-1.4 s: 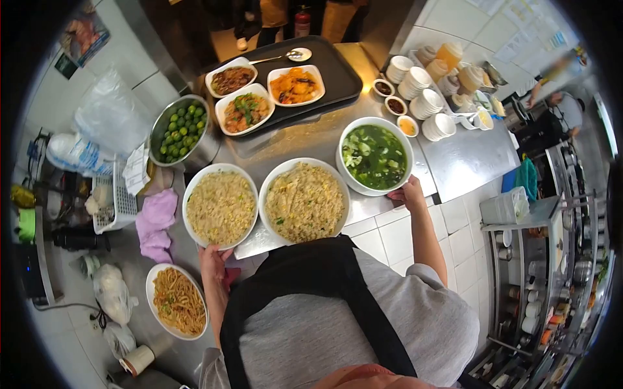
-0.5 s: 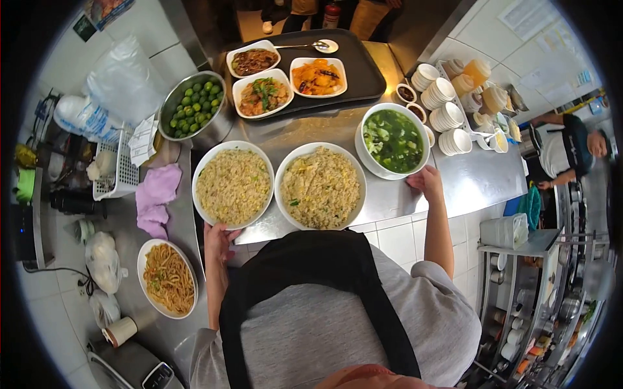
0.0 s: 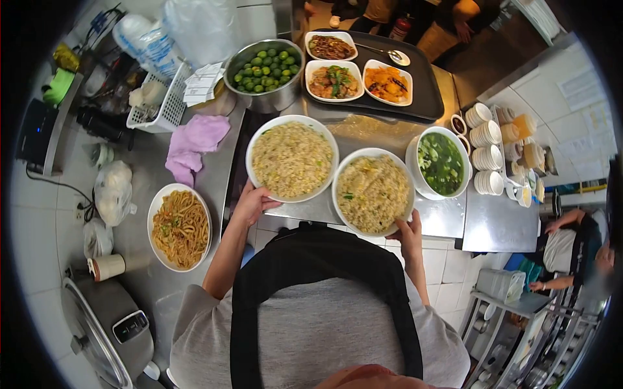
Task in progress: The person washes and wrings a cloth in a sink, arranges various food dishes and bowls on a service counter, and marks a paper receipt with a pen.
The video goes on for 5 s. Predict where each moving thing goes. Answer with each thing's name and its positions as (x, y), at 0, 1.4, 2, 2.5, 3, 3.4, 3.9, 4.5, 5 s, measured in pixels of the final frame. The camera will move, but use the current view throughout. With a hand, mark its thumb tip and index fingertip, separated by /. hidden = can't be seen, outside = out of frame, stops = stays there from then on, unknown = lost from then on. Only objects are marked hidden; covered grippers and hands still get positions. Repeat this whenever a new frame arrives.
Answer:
white plate of fried noodles: (180, 228) (176, 228) (171, 239) (184, 186) stops
purple cloth: (183, 160) (176, 160) (217, 196) (212, 268) (163, 267) (162, 275) stops
left hand: (270, 191)/(266, 171) (186, 268)/(178, 261) (180, 277)/(171, 268) (175, 227)/(181, 221) (156, 269)/(153, 264) (184, 242)/(152, 220) (197, 232)/(168, 209) (201, 287)/(186, 280) (169, 300)/(159, 285)
right hand: (397, 218)/(402, 207) (177, 174)/(169, 167) (219, 202)/(212, 192) (204, 272)/(192, 264) (193, 270)/(173, 248) (199, 218)/(190, 222) (226, 169)/(215, 152) unknown

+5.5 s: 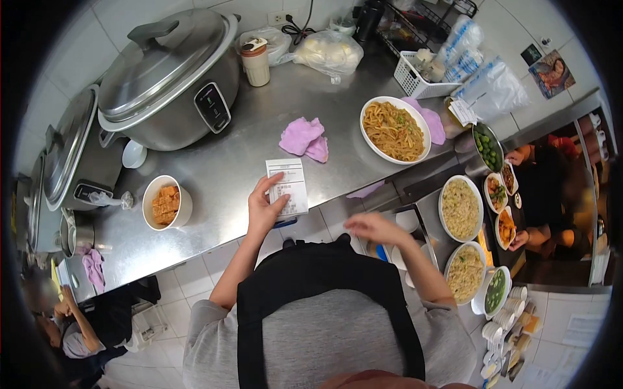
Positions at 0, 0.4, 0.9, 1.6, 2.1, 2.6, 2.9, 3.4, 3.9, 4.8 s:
left hand: (287, 198)/(283, 175) (306, 208)/(309, 190) (323, 247)/(327, 236) (328, 267)/(334, 260) (328, 257)/(326, 251) (320, 252)/(319, 249) (319, 249)/(316, 246) (314, 248)/(310, 247) (295, 259)/(297, 260) (297, 249)/(299, 252)
right hand: (353, 231)/(348, 227) (348, 224)/(347, 226) (336, 246)/(334, 245) (346, 269)/(347, 265) (331, 271)/(334, 270) (310, 265)/(313, 266) (310, 264)/(312, 266) (304, 265)/(303, 266) stops

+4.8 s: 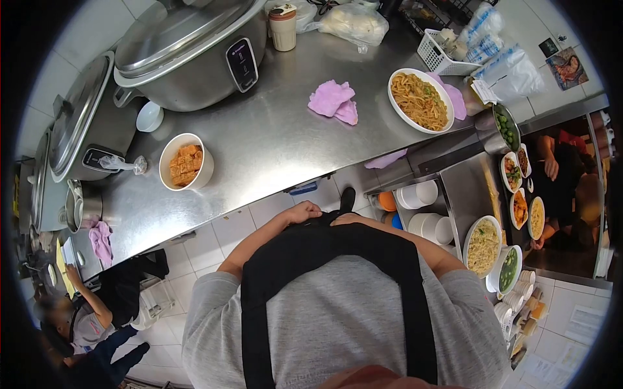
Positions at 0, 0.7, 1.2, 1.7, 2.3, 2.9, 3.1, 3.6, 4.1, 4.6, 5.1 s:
left hand: (321, 214)/(322, 217) (320, 214)/(321, 219) (320, 208)/(321, 213) (318, 207)/(317, 210) (322, 205)/(321, 206) (318, 201)/(317, 202) (316, 199)/(315, 200) (316, 196)/(314, 198) (312, 194)/(310, 195) stops
right hand: (327, 228)/(325, 229) (329, 229)/(327, 229) (329, 229)/(327, 229) (332, 229)/(330, 229) (336, 228)/(333, 227) (340, 221)/(340, 220) (343, 226)/(342, 227) (352, 230)/(348, 228) (356, 228)/(350, 226) (363, 228)/(355, 225) (392, 221)/(369, 202)

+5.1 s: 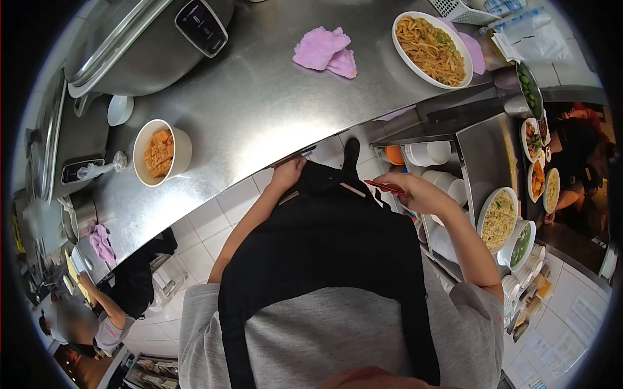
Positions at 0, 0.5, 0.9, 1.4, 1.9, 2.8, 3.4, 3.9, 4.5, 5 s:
white paper receipt: hidden (322, 97) (284, 95) (272, 122) (272, 123) (272, 122) (272, 122) hidden hidden (272, 122)
red pen: (386, 187) (389, 90) (333, 83) (307, 108) (300, 123) (310, 131) (310, 133) (323, 129) (311, 133) (311, 141)
left hand: (306, 160)/(301, 160) (320, 130)/(329, 103) (250, 108)/(266, 86) (273, 133)/(261, 110) (274, 141)/(258, 117) stops
right hand: (401, 196)/(373, 175) (385, 89)/(377, 84) (333, 81)/(329, 60) (298, 97)/(286, 98) (277, 120)/(278, 117) (288, 126)/(296, 122) (287, 129)/(296, 128) (300, 120)/(309, 122) (288, 132)/(295, 131) (290, 137)/(297, 135)

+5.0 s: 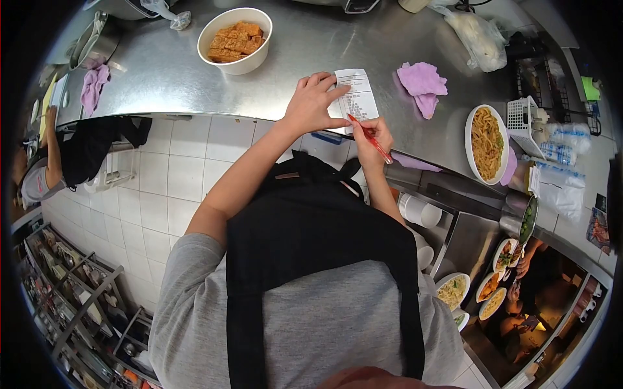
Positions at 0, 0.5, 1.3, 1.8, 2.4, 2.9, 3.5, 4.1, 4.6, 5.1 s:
purple cloth: (510, 166) (510, 166) (510, 166) (510, 166) (510, 166) (510, 166) (512, 152) (509, 151) (509, 157) (509, 157)
white paper receipt: (356, 100) (357, 100) (356, 100) (357, 99) (358, 100) (405, 116) (449, 142) (466, 117) (524, 135) (599, 194)
red pen: (370, 138) (379, 141) (377, 141) (376, 144) (380, 144) (441, 126) (508, 162) (512, 166) (516, 170) (546, 201)
left hand: (345, 120)/(349, 87) (346, 121)/(348, 88) (346, 124)/(348, 88) (348, 127)/(348, 87) (347, 126)/(350, 87) (387, 118)/(403, 100) (451, 130)/(448, 122) (466, 110)/(464, 97) (523, 124)/(523, 115) (529, 149)/(532, 137)
right hand: (356, 122)/(363, 125) (367, 122)/(372, 129) (362, 124)/(369, 130) (361, 127)/(367, 131) (370, 127)/(375, 133) (442, 136)/(449, 135) (506, 167)/(506, 167) (512, 161)/(512, 164) (523, 176)/(521, 175) (590, 213)/(599, 203)

